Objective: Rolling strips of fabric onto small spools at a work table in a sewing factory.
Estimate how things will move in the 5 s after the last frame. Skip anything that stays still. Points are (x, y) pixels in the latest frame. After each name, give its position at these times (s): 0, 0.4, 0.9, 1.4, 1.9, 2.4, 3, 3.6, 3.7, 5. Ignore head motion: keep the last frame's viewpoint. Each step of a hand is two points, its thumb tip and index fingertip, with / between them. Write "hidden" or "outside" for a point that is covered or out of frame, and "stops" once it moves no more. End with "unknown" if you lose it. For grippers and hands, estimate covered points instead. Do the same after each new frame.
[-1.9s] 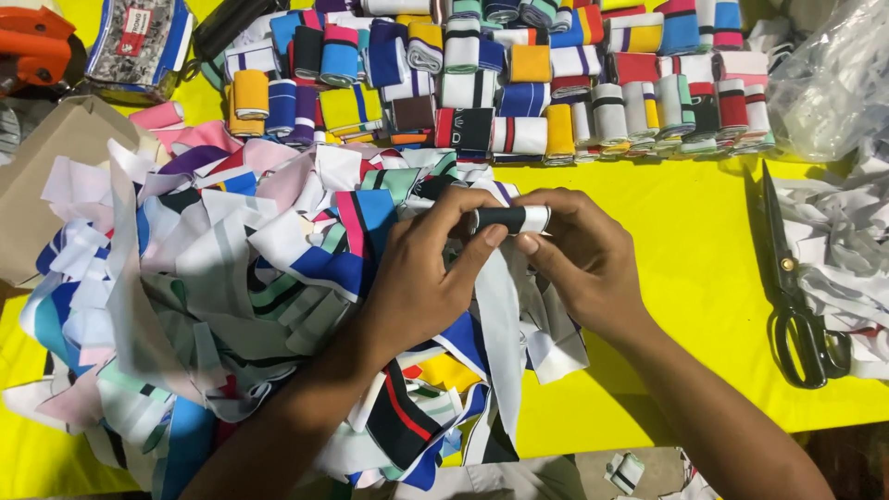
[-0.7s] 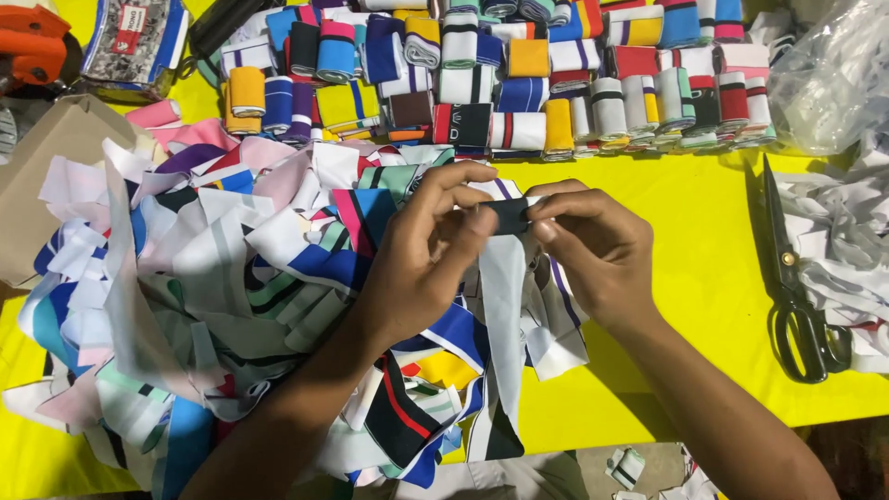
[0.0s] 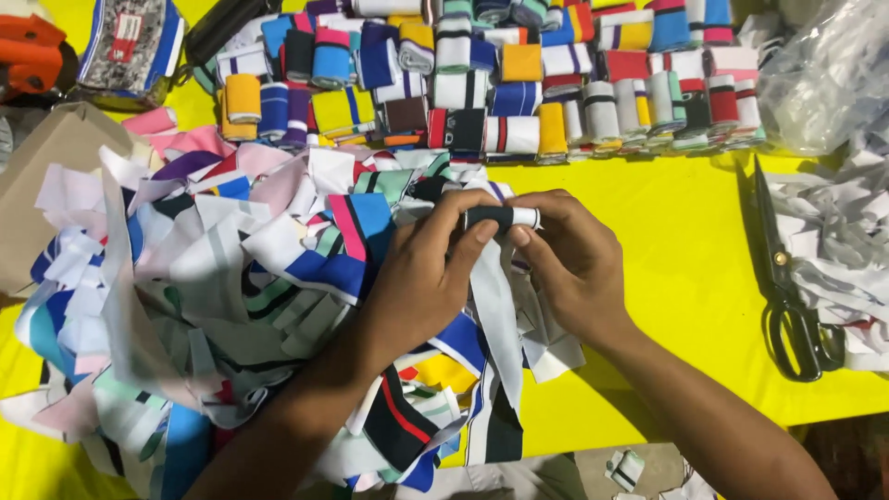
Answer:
left hand: (485, 221)/(498, 206) (490, 228)/(495, 205) (478, 222)/(486, 191) (480, 223)/(481, 187) (489, 226)/(494, 210) (497, 243)/(495, 194) (491, 227)/(492, 200) (483, 227)/(488, 198) (484, 234)/(483, 190) (497, 233)/(497, 203)

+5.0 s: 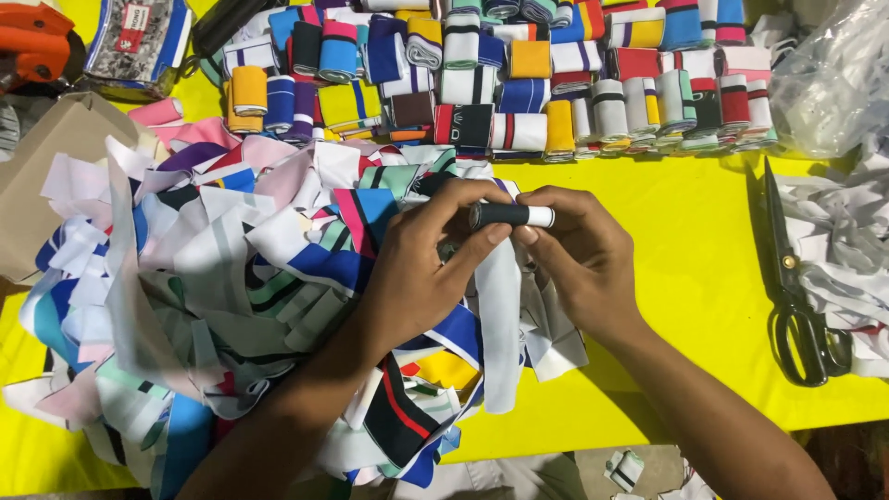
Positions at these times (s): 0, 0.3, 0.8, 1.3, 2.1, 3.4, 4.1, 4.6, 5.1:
left hand: (504, 229)/(504, 199) (493, 231)/(493, 190) (503, 232)/(496, 208) (496, 220)/(500, 208) (496, 246)/(499, 202) (485, 225)/(493, 198) (488, 230)/(495, 190) (489, 230)/(493, 213) (492, 232)/(501, 208)
right hand: (522, 234)/(523, 199) (525, 244)/(519, 213) (519, 235)/(517, 199) (530, 234)/(518, 199) (544, 238)/(536, 219) (532, 233)/(531, 190) (521, 234)/(511, 200) (531, 236)/(523, 210) (528, 238)/(521, 205)

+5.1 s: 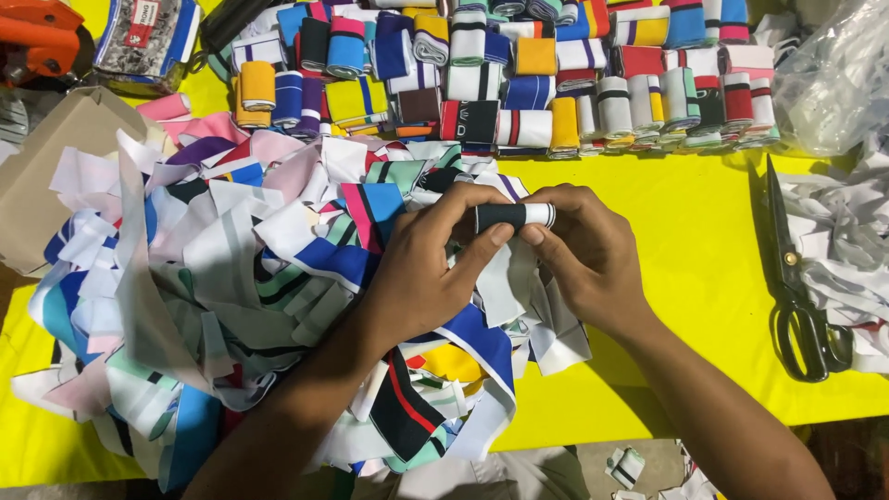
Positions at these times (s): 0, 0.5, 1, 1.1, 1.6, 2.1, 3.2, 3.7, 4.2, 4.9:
black and white fabric strip: (514, 217) (512, 208) (510, 211) (510, 212) (511, 212) (513, 215) (513, 208) (512, 203) (508, 213) (592, 111)
left hand: (500, 223)/(508, 200) (507, 238)/(497, 167) (496, 223)/(502, 194) (498, 227)/(499, 195) (498, 229)/(498, 201) (505, 233)/(490, 187) (498, 216)/(500, 185) (503, 222)/(503, 188) (511, 233)/(503, 210) (526, 238)/(527, 205)
right hand: (533, 231)/(526, 199) (533, 231)/(533, 200) (525, 230)/(526, 184) (519, 228)/(519, 189) (524, 232)/(519, 190) (529, 234)/(528, 200) (524, 230)/(522, 196) (530, 217)/(539, 164) (529, 221)/(525, 174) (601, 87)/(599, 69)

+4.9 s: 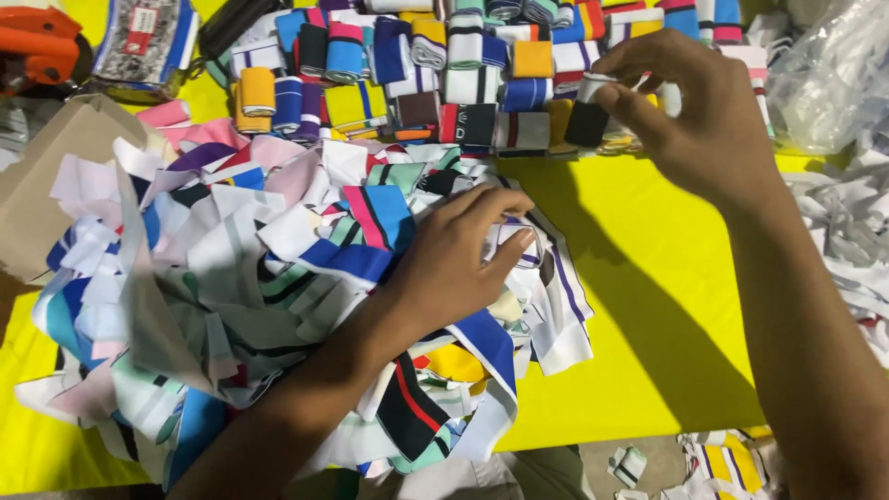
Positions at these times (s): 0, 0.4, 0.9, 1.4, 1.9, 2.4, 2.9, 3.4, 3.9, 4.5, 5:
yellow, purple and white fabric strip: hidden hidden hidden hidden (500, 271) (548, 204) (578, 224) (597, 278) (659, 229) (833, 180) (679, 201)
white fabric strip with green stripe: hidden hidden hidden hidden hidden (476, 236) (507, 256) (601, 204) (528, 231) (489, 281) (498, 327)
left hand: (527, 238)/(528, 205) (549, 242)/(555, 195) (554, 212)/(554, 202) (559, 215)/(560, 202) (475, 238)/(480, 238) (486, 267)/(480, 227) (507, 279)/(525, 243) (591, 209)/(614, 160) (516, 228)/(515, 190) (510, 258)/(506, 228) (604, 160)/(621, 147)
right hand: (599, 89)/(597, 70) (583, 98)/(572, 81) (583, 81)/(575, 72) (608, 71)/(599, 67) (512, 269)/(496, 257) (575, 195)/(555, 190) (601, 198)/(579, 180) (561, 271)/(556, 237) (607, 238)/(615, 176) (860, 109)/(825, 77) (592, 231)/(625, 133)

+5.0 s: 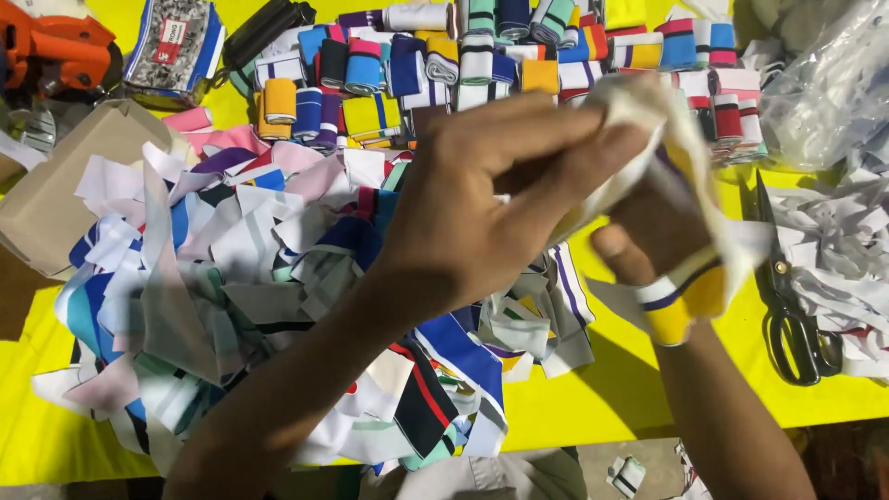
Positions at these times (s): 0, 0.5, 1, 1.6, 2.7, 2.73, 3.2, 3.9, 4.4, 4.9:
yellow, purple and white fabric strip: (681, 208) (599, 207) (595, 259) (553, 258) (495, 240) (495, 240) (515, 255) (503, 246) (515, 228) (520, 225)
left hand: (617, 167)/(631, 157) (461, 137)/(491, 149) (536, 252)/(526, 201) (545, 295)/(535, 304) (497, 192)/(509, 177) (492, 189)/(503, 161) (512, 206)/(536, 185) (504, 219)/(495, 249) (519, 220)/(535, 208) (521, 234)/(538, 209)
right hand: (599, 237)/(631, 147) (553, 228)/(550, 204) (556, 189)/(543, 173) (519, 221)/(531, 168) (529, 327)/(513, 340) (534, 336)/(520, 349) (508, 270)/(503, 243) (500, 279)/(528, 301) (545, 233)/(552, 197) (545, 227)/(542, 206)

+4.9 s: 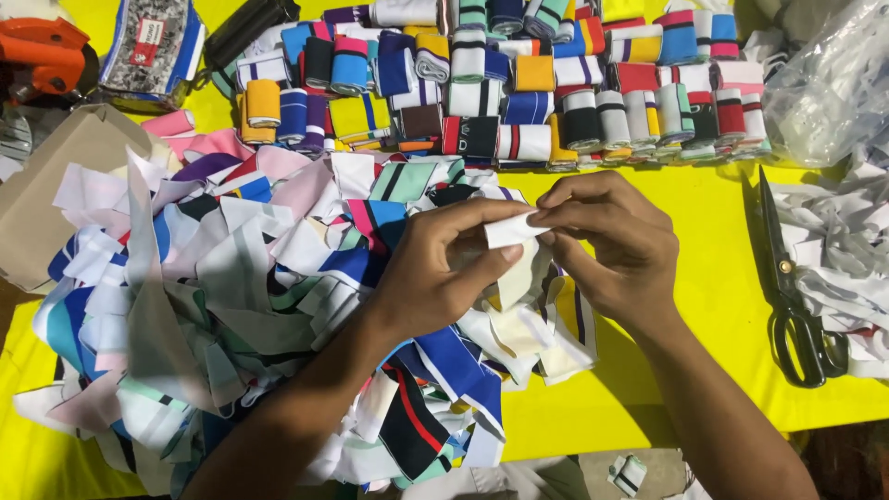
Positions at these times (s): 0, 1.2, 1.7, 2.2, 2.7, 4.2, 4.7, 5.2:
yellow, purple and white fabric strip: (515, 233) (521, 225) (523, 223) (525, 234) (525, 216) (522, 220) (524, 217) (512, 220)
left hand: (517, 246)/(534, 218) (511, 225)/(517, 212) (506, 223)/(515, 211) (483, 229)/(518, 224) (511, 231)/(513, 208) stops
right hand: (542, 234)/(538, 213) (539, 230)/(532, 206) (543, 235)/(536, 211) (567, 232)/(545, 215) (541, 238)/(540, 199) (535, 234)/(527, 201) (541, 228)/(533, 203) (549, 230)/(537, 209)

